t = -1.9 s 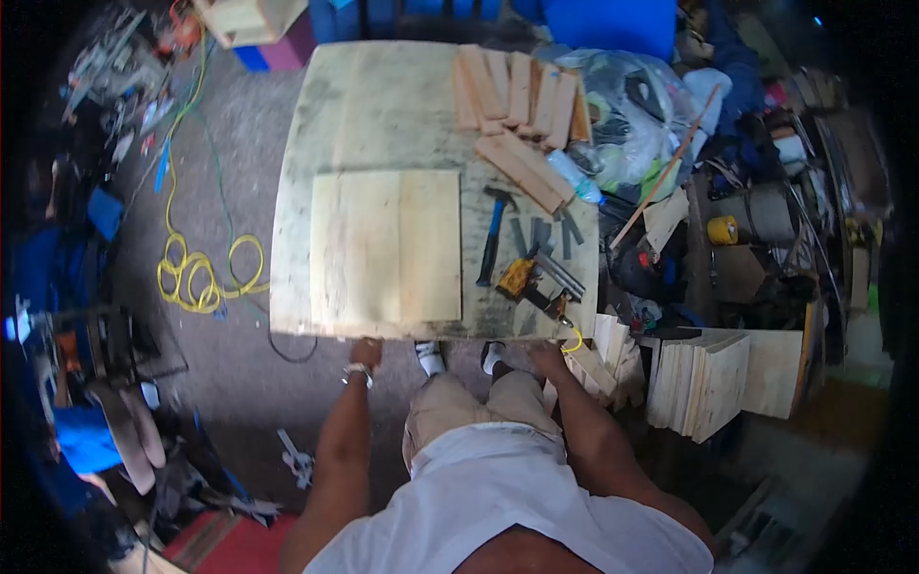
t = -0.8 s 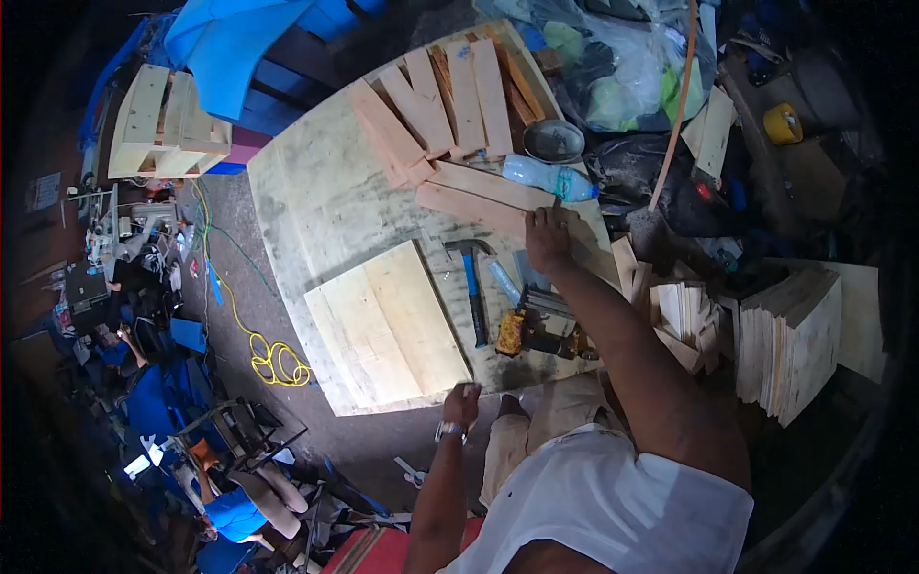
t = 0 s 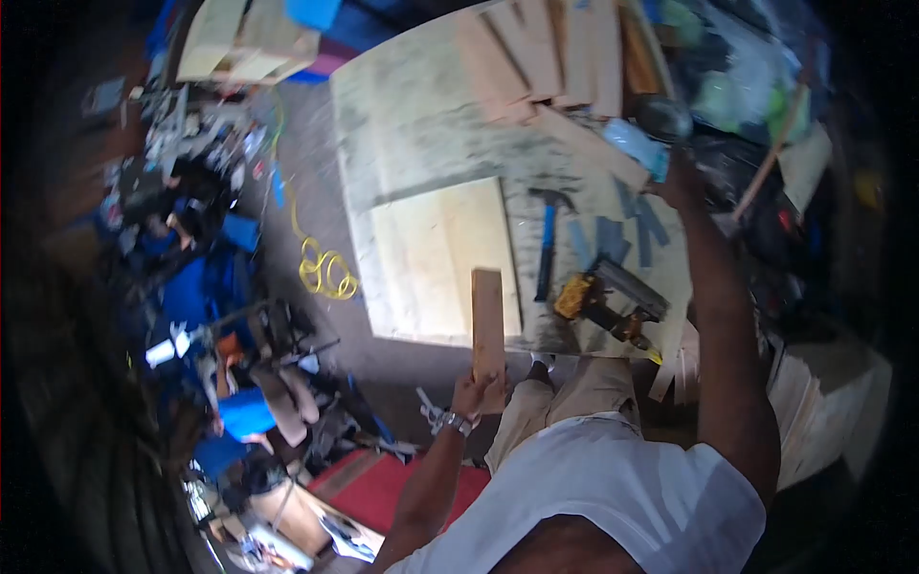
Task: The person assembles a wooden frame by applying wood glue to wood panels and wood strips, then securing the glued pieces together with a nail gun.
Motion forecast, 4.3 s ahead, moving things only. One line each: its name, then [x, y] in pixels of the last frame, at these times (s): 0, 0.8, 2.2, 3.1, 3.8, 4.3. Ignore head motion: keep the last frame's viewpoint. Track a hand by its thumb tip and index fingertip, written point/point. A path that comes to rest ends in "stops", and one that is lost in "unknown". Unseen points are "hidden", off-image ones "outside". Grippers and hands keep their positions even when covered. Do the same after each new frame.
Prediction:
reddish wood strip: [488, 336] [417, 396] [428, 417] [435, 411] [517, 275] [561, 175]
plastic glue bottle with blue cap: [638, 148] [695, 362] outside [614, 491] [644, 271] [626, 157]
left hand: [493, 376]/[493, 370] [410, 423]/[427, 414] [402, 437]/[420, 429] [416, 449]/[433, 447] [505, 317]/[512, 309] [487, 289]/[481, 283]
right hand: [653, 186]/[676, 144] [655, 397]/[660, 356] outside [583, 542]/[590, 508] [632, 300]/[652, 275] [593, 215]/[601, 196]

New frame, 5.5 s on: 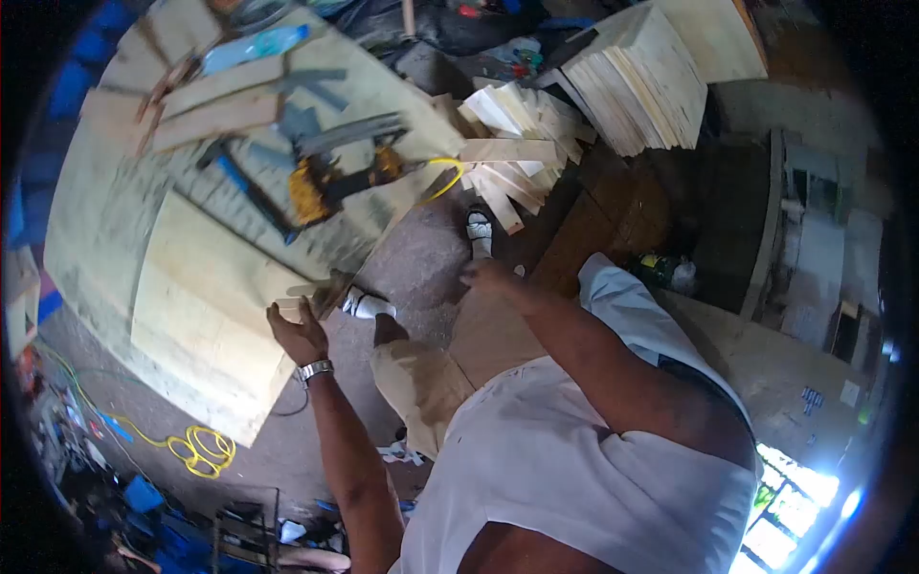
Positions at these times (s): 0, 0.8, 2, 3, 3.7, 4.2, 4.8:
thin pale wood strip: [508, 149] [508, 149] [502, 198] [516, 176] stops
left hand: [302, 301]/[273, 307] [339, 287]/[290, 287] [351, 287]/[297, 279] [493, 279]/[467, 271] [470, 27]/[460, 36] outside outside
right hand: [461, 280]/[465, 273] [531, 206]/[531, 194] [523, 198]/[522, 196] [663, 49]/[670, 47] [647, 38]/[662, 34] unknown

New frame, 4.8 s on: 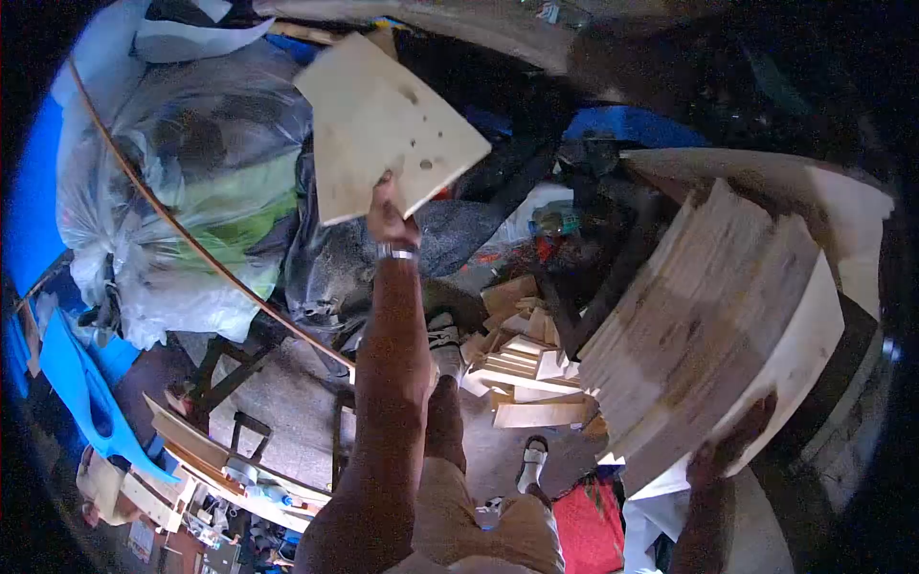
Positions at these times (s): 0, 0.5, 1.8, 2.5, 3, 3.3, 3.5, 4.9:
narrow plywood panel with dark knots: [388, 132] [462, 470] [458, 570] [426, 543] [432, 549] [414, 539] [419, 538] [366, 547]
narrow plain plywood panel: [376, 122] [440, 442] outside [330, 573] [289, 544] [266, 524] stops
large square plywood panel: [334, 535] [334, 535] [334, 535] [334, 535] [334, 535] [334, 535] [334, 535] [343, 554]
left hand: [386, 180]/[387, 167] [443, 489]/[438, 476] outside outside [285, 544]/[282, 536] [343, 547]/[350, 546] [389, 560]/[391, 560] outside

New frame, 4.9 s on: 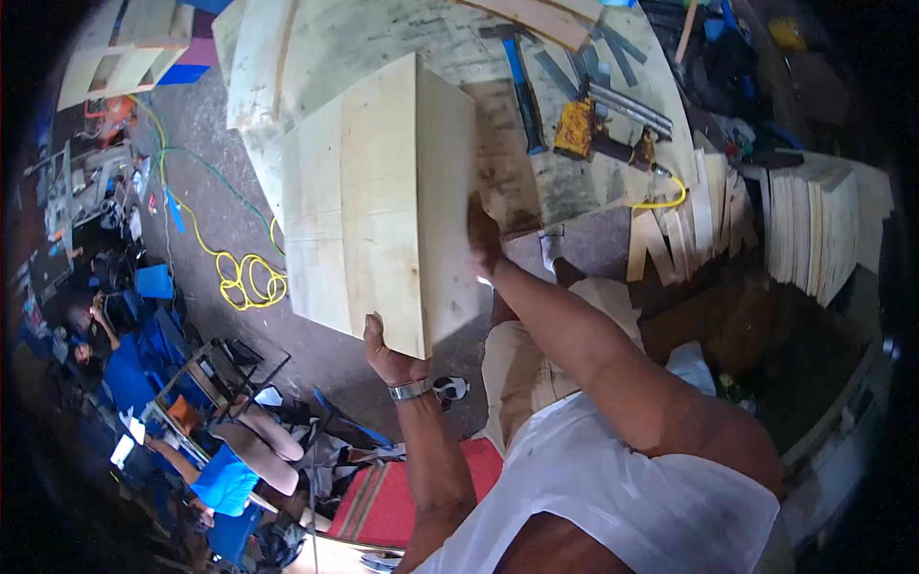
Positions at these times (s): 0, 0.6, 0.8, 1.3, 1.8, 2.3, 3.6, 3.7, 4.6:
plastic glue bottle with blue cap: outside outside outside outside outside outside [396, 295] [391, 298] [343, 303]
narrow plywood panel with dark knots: [449, 208] [435, 170] [438, 179] [471, 195] [459, 193] [467, 185] [416, 238] [410, 240] [406, 250]
large square plywood panel: [353, 205] [369, 222] [372, 225] [390, 162] [375, 144] stops
left hand: [365, 317]/[377, 289] [366, 324]/[376, 302] [371, 323]/[376, 303] [336, 309]/[349, 286] [403, 288]/[382, 285] [397, 273]/[378, 268] [394, 272]/[388, 265] stops
right hand: [464, 205]/[458, 203] [466, 155]/[476, 152] [388, 86]/[399, 70] [470, 69]/[482, 89] [494, 39]/[503, 24] [576, 7]/outside [389, 310]/[378, 273] [377, 309]/[371, 279] [350, 314]/[343, 305]

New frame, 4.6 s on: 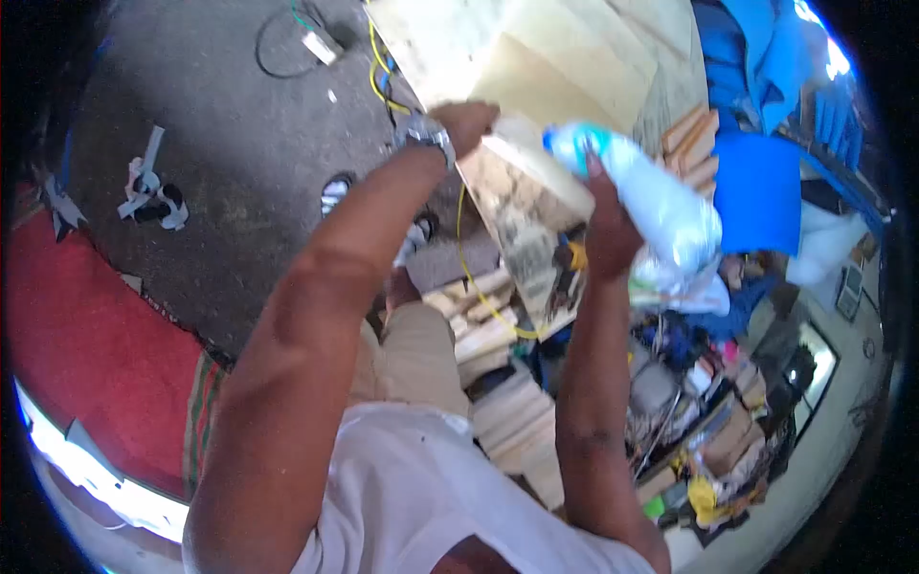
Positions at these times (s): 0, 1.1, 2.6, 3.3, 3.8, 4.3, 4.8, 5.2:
plastic glue bottle with blue cap: [642, 191] [634, 218] [656, 275] [676, 285] [651, 261] [542, 172] [614, 218] [667, 293]
narrow plywood panel with dark knots: [536, 162] [539, 167] [558, 184] [554, 181] [549, 174] [572, 187] [548, 168] [551, 183]
left hand: [486, 127]/[488, 120] [490, 132]/[488, 120] [492, 139]/[493, 123] [484, 132]/[486, 118] [486, 137]/[487, 119] [492, 146]/[493, 128] [491, 137]/[494, 120] [483, 135]/[485, 120]
right hand: [590, 163]/[591, 150] [604, 203]/[612, 186] [643, 257]/[652, 247] [672, 270]/[676, 268] [650, 248]/[663, 245] [579, 167]/[600, 153] [629, 217]/[650, 213] [671, 286]/[665, 284]

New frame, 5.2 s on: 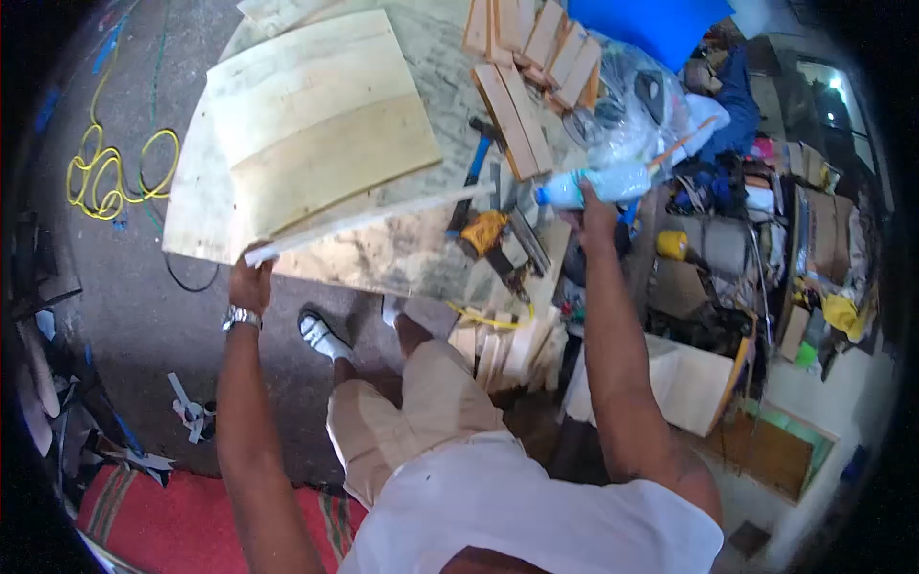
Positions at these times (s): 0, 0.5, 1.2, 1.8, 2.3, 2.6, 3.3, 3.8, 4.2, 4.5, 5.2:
plastic glue bottle with blue cap: [596, 185] [548, 132] [553, 116] [553, 116] [553, 116] [553, 116] [553, 116] hidden hidden hidden hidden
narrow plywood panel with dark knots: [366, 220] [369, 227] [370, 228] [353, 208] [356, 205] [355, 209] [359, 242] [351, 224] [362, 220] [349, 230] [353, 218]
large square plywood panel: [320, 122] [320, 122] [319, 123] [320, 125] [316, 129] [312, 132] [298, 111] [344, 116] [353, 137] stops
left hand: [272, 257]/[266, 245] [269, 265]/[271, 244] [270, 261]/[270, 243] [270, 250]/[247, 225] [274, 259]/[263, 230] [275, 260]/[270, 235] [291, 282]/[281, 265] [282, 262]/[274, 250] [278, 244]/[264, 225] [273, 244]/[270, 233] [272, 247]/[272, 226]
right hand: [584, 179]/[583, 181] [566, 137]/[546, 134] [430, 112]/[434, 127] [414, 108]/[418, 121] [418, 104]/[416, 123] [416, 94]/[410, 116] [387, 45]/[399, 61] [465, 72]/[468, 76] [460, 88]/[456, 106] [461, 87]/[462, 102] [456, 75]/[459, 82]

